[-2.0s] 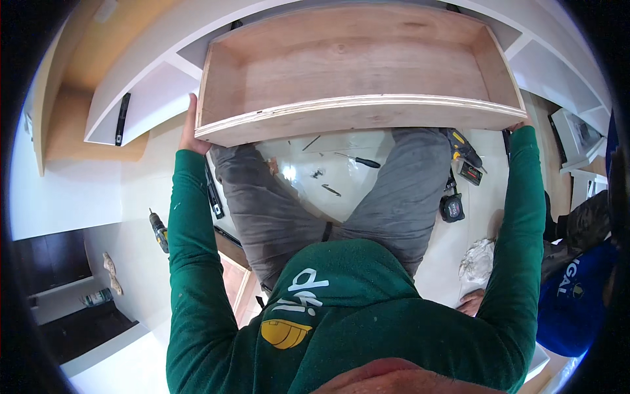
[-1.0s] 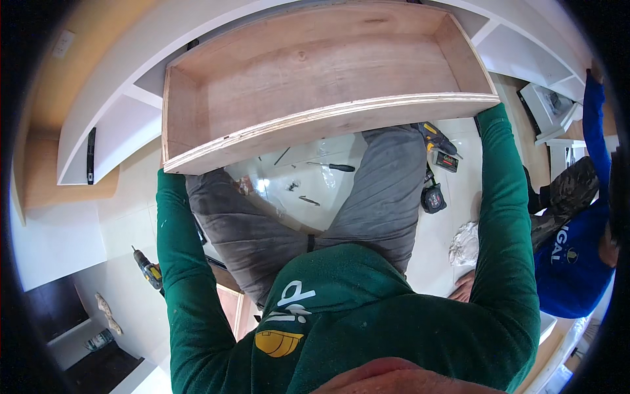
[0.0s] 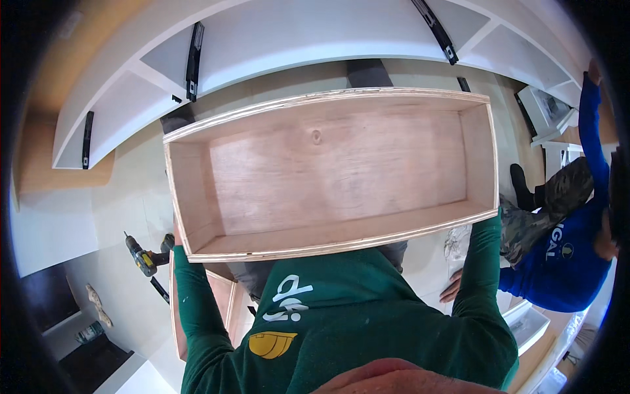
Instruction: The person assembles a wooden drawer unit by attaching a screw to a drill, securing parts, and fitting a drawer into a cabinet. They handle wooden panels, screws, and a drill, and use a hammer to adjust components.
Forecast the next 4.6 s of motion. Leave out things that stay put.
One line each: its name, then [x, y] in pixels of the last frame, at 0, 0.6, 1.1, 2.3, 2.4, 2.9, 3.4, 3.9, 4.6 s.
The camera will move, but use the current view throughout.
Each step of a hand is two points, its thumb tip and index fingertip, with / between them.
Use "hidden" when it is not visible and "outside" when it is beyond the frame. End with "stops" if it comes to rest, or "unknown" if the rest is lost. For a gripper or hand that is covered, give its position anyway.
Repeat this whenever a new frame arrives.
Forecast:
plywood drawer box: [335, 171] [333, 181] [323, 187] [333, 189] [328, 186] [323, 189] stops
right hand: [482, 169]/[472, 163] [480, 134]/[474, 133] [460, 61]/[458, 56] [451, 40]/[446, 32] [450, 38]/[443, 29] [424, 46]/[430, 38] [416, 67]/[420, 56] [415, 71]/[418, 60] [421, 63]/[424, 55]

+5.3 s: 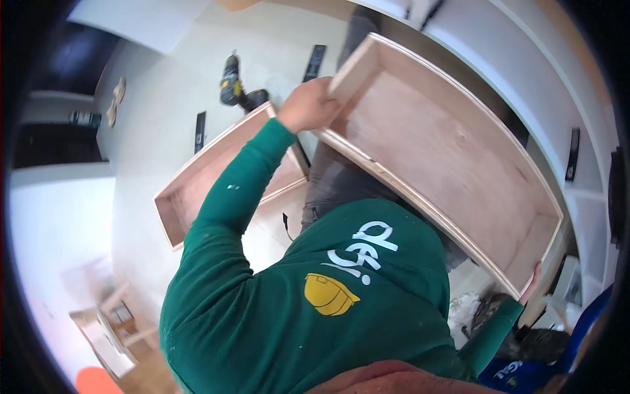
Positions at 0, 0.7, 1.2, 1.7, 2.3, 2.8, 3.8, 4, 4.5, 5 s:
plywood drawer box: [443, 158] [281, 44] [175, 61] [210, 57] [227, 69] [226, 77] [220, 78] stops
left hand: [338, 104]/[332, 89] [131, 96]/[130, 99] [113, 141]/[112, 145] [146, 120]/[147, 127] [163, 128]/[162, 136] [163, 141]/[160, 151] [306, 86]/[298, 84] [329, 91]/[321, 84] [317, 91]/[308, 79] [399, 57]/[405, 46]
right hand: [540, 267]/[530, 257] [423, 19]/[419, 8] outside outside [287, 12]/[281, 8] [277, 16]/[282, 16] [476, 152]/[477, 149] [456, 167]/[459, 162] [382, 220]/[418, 186] [433, 202]/[444, 183]

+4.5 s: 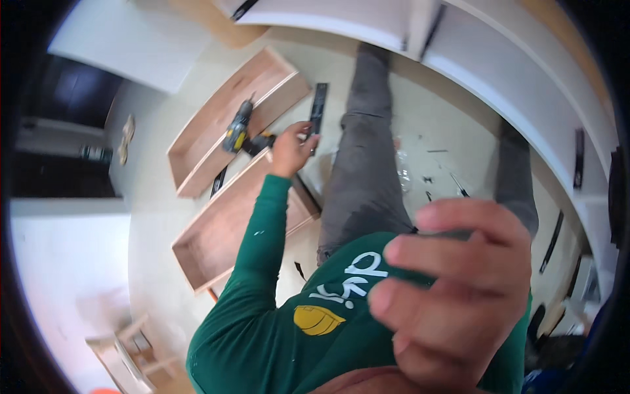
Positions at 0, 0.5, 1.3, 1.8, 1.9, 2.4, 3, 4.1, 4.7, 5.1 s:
chisel with pale handle: hidden hidden [244, 327] [250, 332] [242, 323] [188, 252] [409, 70] [420, 108] [434, 87] [432, 74]
left hand: [316, 142]/[306, 130] [391, 96]/[395, 82] [225, 324]/[226, 325] [250, 325]/[249, 327] [243, 325]/[243, 327] [190, 270]/[187, 267] [402, 73]/[403, 74] [392, 104]/[417, 114] [437, 105]/[443, 105] [435, 75]/[447, 84]
right hand: [369, 311]/[392, 296] [435, 246]/[445, 225] [497, 139]/[502, 121] [482, 145]/[487, 131] [483, 150]/[489, 136] [468, 158]/[473, 146] [425, 127]/[423, 118] [431, 101]/[426, 93] [430, 65]/[426, 68] [427, 48]/[424, 54]

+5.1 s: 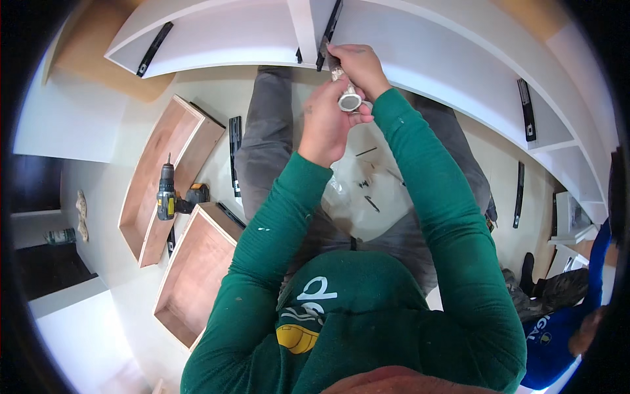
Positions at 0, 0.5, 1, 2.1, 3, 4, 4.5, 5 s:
chisel with pale handle: [339, 77] [351, 60] [327, 50] [322, 64] [323, 52] [305, 42] [317, 34] [295, 41]
left hand: [340, 78]/[356, 84] [351, 53]/[369, 65] [330, 42]/[351, 42] [321, 87]/[307, 56] [307, 66]/[291, 65] [290, 46]/[268, 42] [300, 40]/[274, 31] [266, 45]/[257, 42]
right hand: [330, 47]/[330, 54] [366, 41]/[359, 48] [345, 61]/[352, 55] [319, 81]/[330, 52] [364, 116]/[362, 110] [346, 149]/[346, 140] [345, 151]/[347, 140] [340, 155]/[342, 143]

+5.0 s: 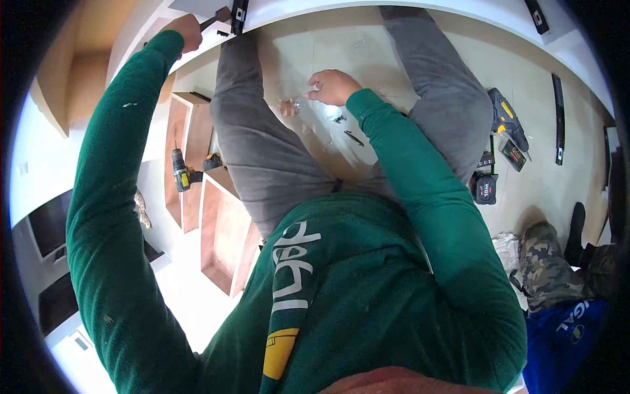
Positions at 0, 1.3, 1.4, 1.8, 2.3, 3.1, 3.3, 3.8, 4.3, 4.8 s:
chisel with pale handle: [206, 25] [219, 34] [215, 35] [227, 43] [222, 35] [266, 72] [254, 34] [211, 26] [207, 15] [195, 14]
left hand: [193, 38]/[187, 39] [222, 43]/[221, 52] [218, 42]/[218, 53] [237, 60]/[227, 46] [240, 54]/[224, 41] [232, 69]/[231, 57] [237, 54]/[238, 41] [195, 43]/[203, 35] [195, 20]/[192, 19] [176, 12]/[172, 14]
right hand: [308, 95]/[314, 82] [313, 99]/[320, 88] [312, 99]/[318, 87] [259, 48]/[264, 55] [237, 27]/[237, 37] [264, 73]/[264, 77] [248, 39]/[251, 42] [201, 33]/[201, 43] [210, 34]/[209, 51] [282, 59]/[280, 62]

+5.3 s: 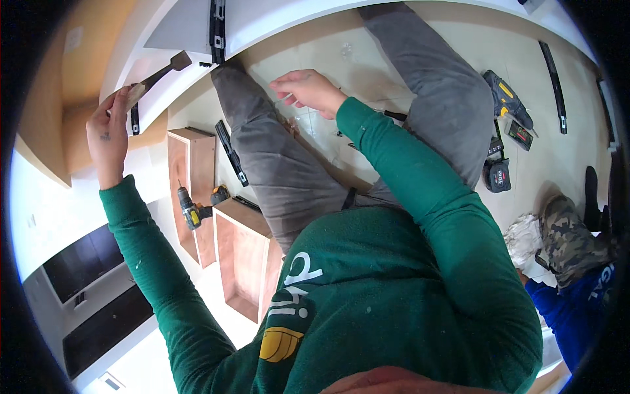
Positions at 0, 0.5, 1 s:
chisel with pale handle: [153, 79] [193, 135] [259, 144]
left hand: [122, 92]/[125, 89] [170, 149]/[178, 143] [241, 158]/[256, 152]
right hand: [272, 85]/[274, 89] [294, 97]/[301, 99] [240, 286]/[209, 269]

